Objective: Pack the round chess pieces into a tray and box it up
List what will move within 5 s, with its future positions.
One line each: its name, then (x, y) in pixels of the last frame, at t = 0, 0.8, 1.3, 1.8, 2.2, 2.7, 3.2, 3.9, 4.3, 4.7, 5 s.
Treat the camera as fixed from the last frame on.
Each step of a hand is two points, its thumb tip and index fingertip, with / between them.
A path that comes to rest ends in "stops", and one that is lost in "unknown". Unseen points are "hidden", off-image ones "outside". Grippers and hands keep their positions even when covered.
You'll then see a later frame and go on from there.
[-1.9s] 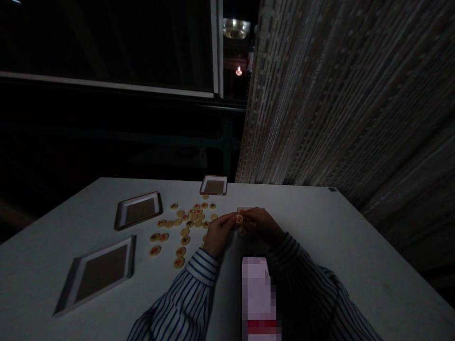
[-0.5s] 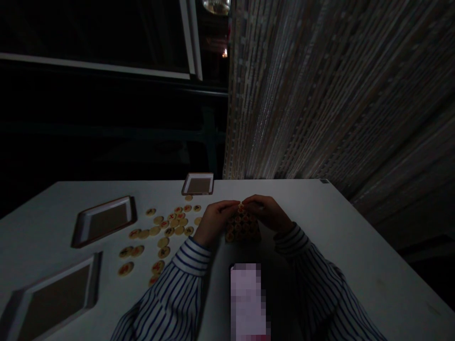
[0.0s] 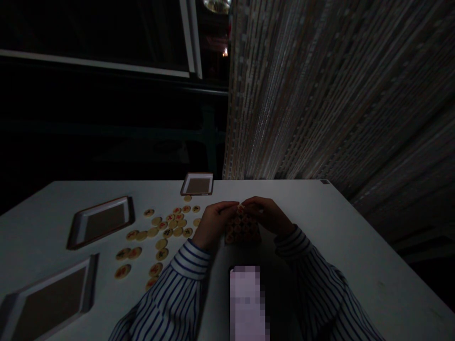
round wooden chess piece: (240, 206) (238, 204) (239, 205) (239, 205) (239, 205) (240, 206) (240, 207) (251, 206) (252, 208) hidden hidden
left hand: (240, 208)/(241, 205) (237, 206)/(235, 202) (239, 209)/(238, 205) (239, 210)/(237, 205) (241, 211)/(239, 205) (241, 208)/(239, 206) (239, 207)/(239, 206) (228, 210)/(228, 206) (230, 212)/(231, 210) stops
right hand: (245, 211)/(241, 207) (245, 209)/(241, 204) (243, 210)/(240, 206) (244, 210)/(239, 206) (244, 210)/(240, 206) (243, 215)/(239, 205) (242, 216)/(239, 206) (252, 210)/(250, 204) (253, 212)/(252, 207) stops

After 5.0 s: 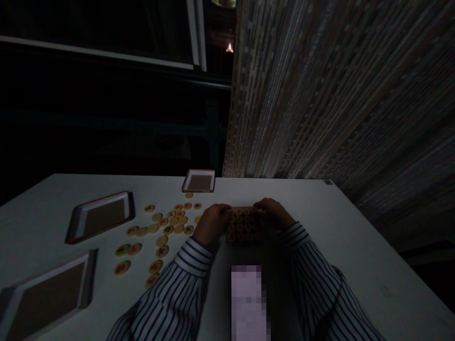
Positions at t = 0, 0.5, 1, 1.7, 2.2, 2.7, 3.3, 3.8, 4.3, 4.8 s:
right hand: (256, 213)/(254, 208) (257, 211)/(254, 207) (257, 211)/(254, 209) (257, 212)/(254, 209) (257, 212)/(254, 209) (257, 212)/(254, 208) (249, 214)/(246, 209) (249, 214)/(246, 209) (248, 212)/(244, 206) (242, 214)/(239, 209)

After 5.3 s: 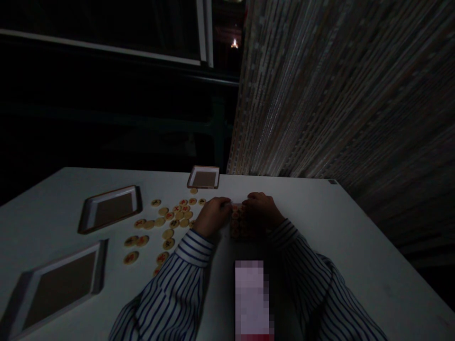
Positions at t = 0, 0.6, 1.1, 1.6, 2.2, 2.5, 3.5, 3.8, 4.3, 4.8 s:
left hand: (230, 205)/(231, 201) (227, 228)/(228, 219) (234, 241)/(235, 229) (233, 243)/(234, 231) (230, 243)/(231, 230) (231, 246)/(232, 231) (219, 240)/(218, 229) (198, 224)/(201, 224) (172, 194)/(175, 191) (180, 183)/(184, 186)
right hand: (247, 209)/(244, 204) (270, 240)/(269, 222) (266, 239)/(262, 225) (266, 238)/(260, 225) (263, 238)/(258, 225) (264, 240)/(261, 226) (261, 240)/(259, 220) (255, 215)/(252, 204) (231, 188)/(228, 192) (218, 183)/(219, 190)

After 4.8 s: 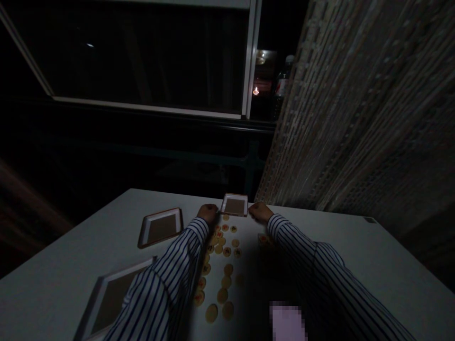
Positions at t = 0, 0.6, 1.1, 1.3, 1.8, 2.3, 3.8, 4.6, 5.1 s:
small Chinese chess box lid: (235, 206) (234, 204) (235, 201) (236, 205) (252, 228) (268, 252) (284, 263) (280, 282) (278, 268)
left hand: (217, 208)/(220, 211) (223, 208)/(226, 208) (220, 206)/(221, 202) (220, 211)/(220, 207) (231, 244)/(229, 232) (244, 270)/(240, 249) (262, 284)/(265, 267) (251, 288)/(253, 270) (259, 281)/(247, 252)
right hand: (249, 210)/(250, 217) (247, 210)/(245, 214) (250, 208)/(247, 214) (253, 211)/(250, 216) (274, 240)/(266, 233) (293, 285)/(289, 254) (312, 287)/(305, 265) (303, 295)/(299, 274) (304, 287)/(295, 268)

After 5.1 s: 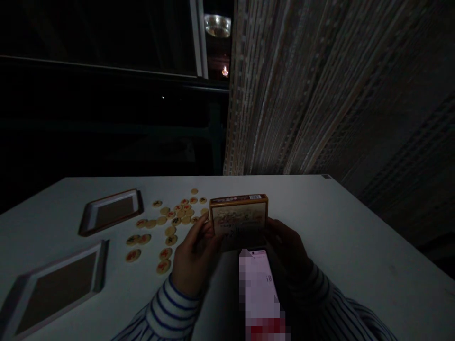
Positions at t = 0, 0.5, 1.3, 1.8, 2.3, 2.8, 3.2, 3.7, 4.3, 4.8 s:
small Chinese chess box lid: (239, 221) (243, 215) (239, 219) (238, 220) (229, 210) (235, 214) (236, 216) (235, 222) (233, 214) (232, 213)
left hand: (219, 235)/(208, 213) (227, 233)/(219, 219) (224, 231)/(218, 220) (220, 229)/(221, 221) (214, 226)/(212, 215) (220, 230)/(215, 220) (211, 227)/(200, 211) (210, 228)/(202, 215) stops
right hand: (264, 232)/(257, 218) (264, 229)/(261, 212) (262, 231)/(256, 211) (268, 226)/(256, 213) (264, 228)/(256, 216) (261, 231)/(256, 217) (266, 227)/(259, 212) (265, 229)/(261, 212) (266, 230)/(266, 209) (259, 236)/(259, 212)

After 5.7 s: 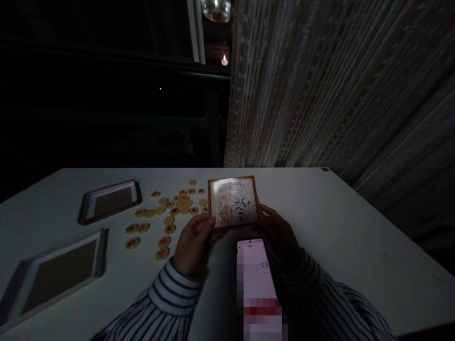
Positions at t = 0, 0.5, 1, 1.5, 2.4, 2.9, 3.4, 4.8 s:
small Chinese chess box lid: (233, 202) (235, 204) (233, 212) (233, 209) (236, 209) (231, 208) (232, 204) (235, 202)
left hand: (217, 219)/(210, 217) (216, 218)/(208, 211) (209, 216)/(198, 204) (210, 216)/(203, 207) (224, 224)/(211, 209) (213, 216)/(207, 209) (214, 216)/(210, 208) (220, 221)/(213, 208)
right hand: (256, 222)/(256, 206) (263, 217)/(259, 204) (264, 217)/(257, 205) (262, 219)/(263, 199) (257, 225)/(266, 196) (251, 237)/(258, 201) (253, 236)/(255, 208) (261, 229)/(258, 210)

